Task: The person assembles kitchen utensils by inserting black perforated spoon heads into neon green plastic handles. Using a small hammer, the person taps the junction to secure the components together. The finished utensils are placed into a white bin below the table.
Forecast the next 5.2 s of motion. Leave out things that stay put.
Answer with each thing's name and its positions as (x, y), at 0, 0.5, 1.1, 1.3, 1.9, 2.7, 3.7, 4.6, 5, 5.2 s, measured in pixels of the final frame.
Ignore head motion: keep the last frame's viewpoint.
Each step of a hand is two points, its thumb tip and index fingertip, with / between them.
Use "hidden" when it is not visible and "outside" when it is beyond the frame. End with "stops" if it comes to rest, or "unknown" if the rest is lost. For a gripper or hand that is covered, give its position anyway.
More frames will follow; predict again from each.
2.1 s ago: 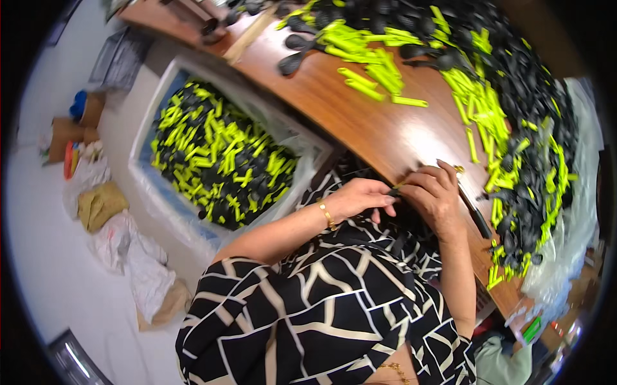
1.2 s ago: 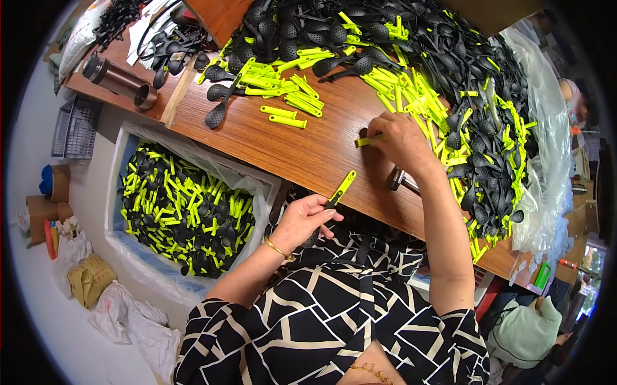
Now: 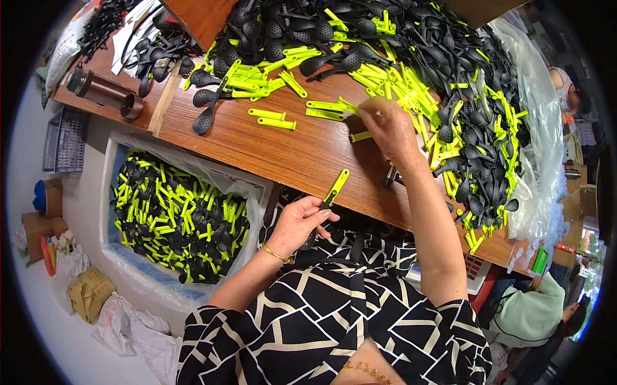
small hammer: (399, 179) (399, 179) (399, 179) (399, 179) (399, 179) (399, 179) (403, 192) (406, 182) (413, 163) (413, 163)
black spoon with green handle: (325, 205) (325, 204) (324, 203) (326, 204) (322, 207) (326, 206) (328, 205) (266, 208) hidden hidden
green handle piece: (324, 115) (324, 115) (315, 118) (326, 120) (333, 195) (333, 199) (338, 186) (271, 196) hidden hidden
bunch of green handle pieces: (335, 106) (318, 102) hidden hidden hidden hidden hidden hidden hidden hidden
left hand: (329, 211)/(330, 206) (328, 210)/(329, 206) (328, 209)/(329, 206) (328, 208)/(331, 206) (328, 209)/(330, 204) (329, 205)/(332, 206) (331, 205)/(337, 212) (264, 216)/(263, 209) (235, 139)/(232, 125) (317, 90)/(310, 68)
right hand: (364, 115)/(364, 110) (330, 102)/(323, 95) (330, 120)/(334, 107) (330, 121)/(334, 112) (344, 191)/(339, 186) (343, 196)/(338, 190) (394, 192)/(396, 180) (408, 185)/(407, 172) (356, 91)/(354, 66) (335, 80)/(330, 55)

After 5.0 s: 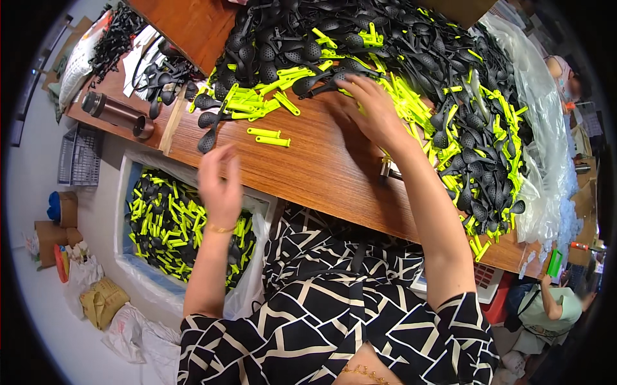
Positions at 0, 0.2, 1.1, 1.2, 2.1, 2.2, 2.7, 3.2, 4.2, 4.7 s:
black perforated spoon: hidden hidden hidden hidden (365, 151) (365, 151) (365, 151) (355, 154) (331, 162) (348, 179)
green handle piece: hidden hidden hidden hidden hidden hidden hidden hidden (385, 167) (371, 171)
left hand: (234, 160)/(230, 147) (307, 109)/(298, 88) (324, 143)/(322, 115) (322, 143)/(319, 115) (326, 145)/(326, 111) (327, 144)/(328, 111) (309, 108)/(309, 88) (360, 169)/(365, 151) (338, 169)/(333, 160) (352, 186)/(358, 166)
right hand: (345, 106)/(340, 82) (326, 98)/(319, 74) (307, 58)/(304, 36) (305, 64)/(302, 45) (363, 65)/(358, 51) (370, 72)/(364, 60) (386, 108)/(381, 99) (352, 113)/(347, 109) (383, 173)/(386, 164) (380, 177)/(380, 167)

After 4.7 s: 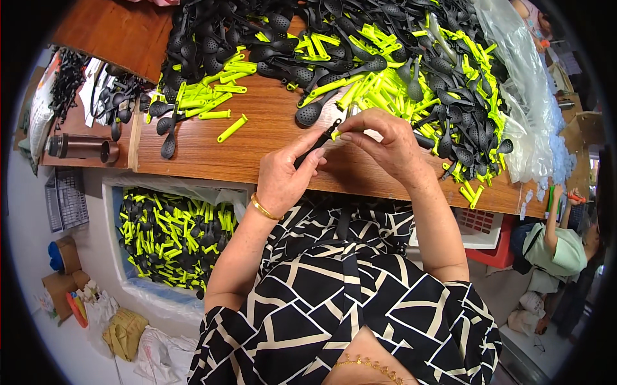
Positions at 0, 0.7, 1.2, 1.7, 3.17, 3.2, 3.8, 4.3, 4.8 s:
small hammer: (415, 139) (415, 139) (415, 139) (415, 139) (380, 128) (381, 127) (330, 166) (321, 168) (372, 150)
black perforated spoon: (313, 147) (310, 171) (303, 174) (305, 173) (282, 202) (283, 201) (286, 203) (283, 201) (214, 235)
green handle piece: (336, 134) (326, 161) (313, 152) (315, 143) hidden hidden hidden hidden hidden
green handle piece: hidden hidden hidden hidden (284, 173) (284, 170) (287, 167) (288, 166) (209, 221)
left hand: (320, 153)/(323, 132) (314, 174)/(318, 155) (304, 178)/(309, 170) (309, 166)/(312, 159) (282, 188)/(291, 196) (283, 186)/(293, 197) (289, 190)/(300, 195) (282, 191)/(287, 188) (219, 235)/(209, 231)
right hand: (347, 138)/(344, 128) (341, 157)/(331, 151) (331, 140)/(323, 132) (340, 94)/(339, 89) (400, 135)/(404, 126) (401, 135)/(404, 126) (352, 164)/(338, 153) (340, 173)/(324, 163) (361, 120)/(356, 110)

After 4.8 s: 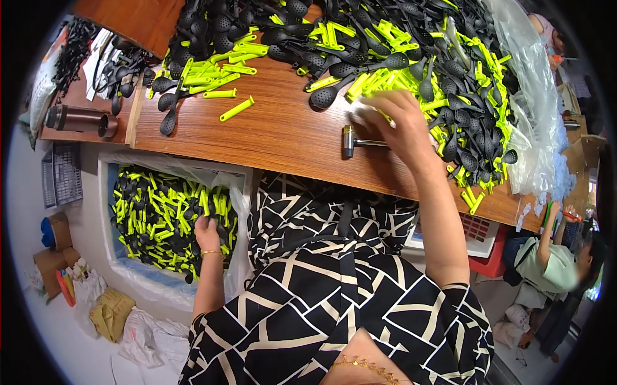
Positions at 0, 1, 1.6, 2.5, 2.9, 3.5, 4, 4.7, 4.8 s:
black perforated spoon: (327, 95) (303, 114) (310, 125) (311, 141) (313, 168) (294, 153) (304, 162) (279, 198) (280, 199)
green handle piece: hidden hidden (355, 84) (345, 115) (342, 130) (300, 124) (308, 109) hidden hidden
green handle piece: (322, 84) (322, 84) (322, 84) (322, 84) (322, 84) (329, 95) (313, 117) (284, 160) (282, 163)
left hand: (213, 218)/(203, 214) (303, 123)/(304, 109) (313, 133)/(316, 120) (321, 141)/(323, 127) (310, 158)/(325, 149) (295, 149)/(297, 144) (305, 146)/(307, 133) (284, 178)/(287, 176) (282, 181)/(286, 178)
right hand: (372, 113)/(368, 103) (344, 82)/(339, 69) (360, 94)/(363, 85) (337, 121)/(345, 104) (330, 142)/(340, 116) (334, 104)/(330, 79) (314, 118)/(314, 91) (368, 150)/(370, 129) (381, 149)/(382, 138)

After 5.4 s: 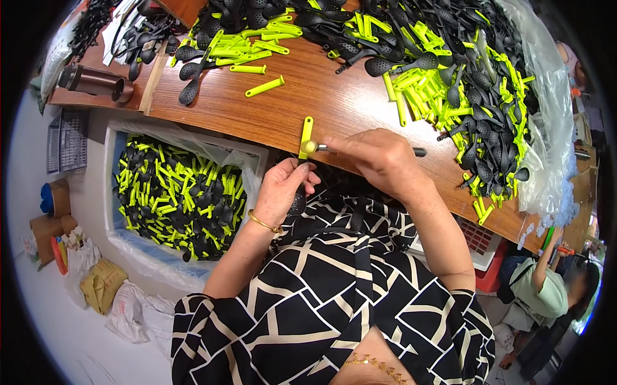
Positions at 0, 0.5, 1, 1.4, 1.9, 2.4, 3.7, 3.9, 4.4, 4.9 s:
small hammer: (347, 148) (391, 141) (402, 143) stops
black perforated spoon: (300, 178) (267, 184) hidden hidden hidden hidden hidden hidden hidden hidden
green handle piece: (307, 137) (272, 166) hidden hidden hidden hidden hidden hidden hidden hidden
black perforated spoon: (380, 66) (380, 66) (380, 66) (387, 64) (373, 87) (373, 103) (307, 140) (309, 141) (335, 128) (338, 135)
green handle piece: hidden (391, 88) (380, 83) (414, 101) (428, 93) (410, 98) (316, 116) (319, 115) (347, 100) (351, 94)
green handle piece: hidden hidden hidden hidden hidden hidden hidden hidden (378, 79) (355, 100)
left hand: (307, 165)/(313, 166) (270, 182)/(269, 174) (255, 135)/(254, 120) (387, 70)/(385, 59) (370, 95)/(376, 79) (373, 111)/(382, 92) (311, 144)/(308, 136) (314, 142)/(311, 133) (340, 126)/(338, 117) (346, 127)/(347, 114)
right hand: (348, 156)/(327, 140) (396, 142)/(398, 135) (392, 90)/(395, 87) (419, 109)/(416, 100) (409, 92)/(416, 86) (396, 103)/(402, 95) (364, 90)/(368, 83) (401, 80)/(405, 72) (386, 85)/(382, 74) (354, 100)/(354, 78)

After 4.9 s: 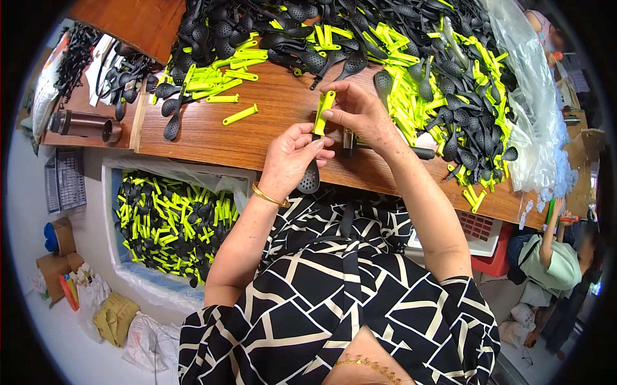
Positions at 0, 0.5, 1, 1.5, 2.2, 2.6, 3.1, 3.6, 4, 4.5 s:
small hammer: (371, 147) (371, 147) (371, 147) (377, 148) (309, 131) (291, 150) (359, 147) (393, 142) stops
black perforated spoon: (314, 149) (304, 141) (306, 131) (267, 178) (264, 179) (261, 177) (251, 182) (232, 114) stops
green handle piece: (320, 108) (311, 112) (319, 106) (271, 150) (267, 158) (264, 149) (260, 159) (256, 82) stops
green handle piece: (325, 113) (355, 105) (402, 110) hidden hidden hidden hidden hidden hidden hidden
left hand: (321, 140)/(321, 127) (310, 140)/(308, 129) (309, 134)/(309, 122) (270, 175)/(265, 167) (269, 175)/(262, 166) (263, 178)/(256, 176) (252, 184)/(250, 175) (276, 116)/(275, 95) (330, 147)/(334, 133) (335, 146)/(339, 132)
right hand: (324, 113)/(321, 91) (352, 107)/(356, 90) (395, 109)/(400, 100) (390, 152)/(393, 145) (329, 136)/(317, 128) (310, 153)/(295, 145) (373, 155)/(369, 144) (389, 108)/(384, 97) (376, 117)/(368, 103) (355, 125)/(362, 105)

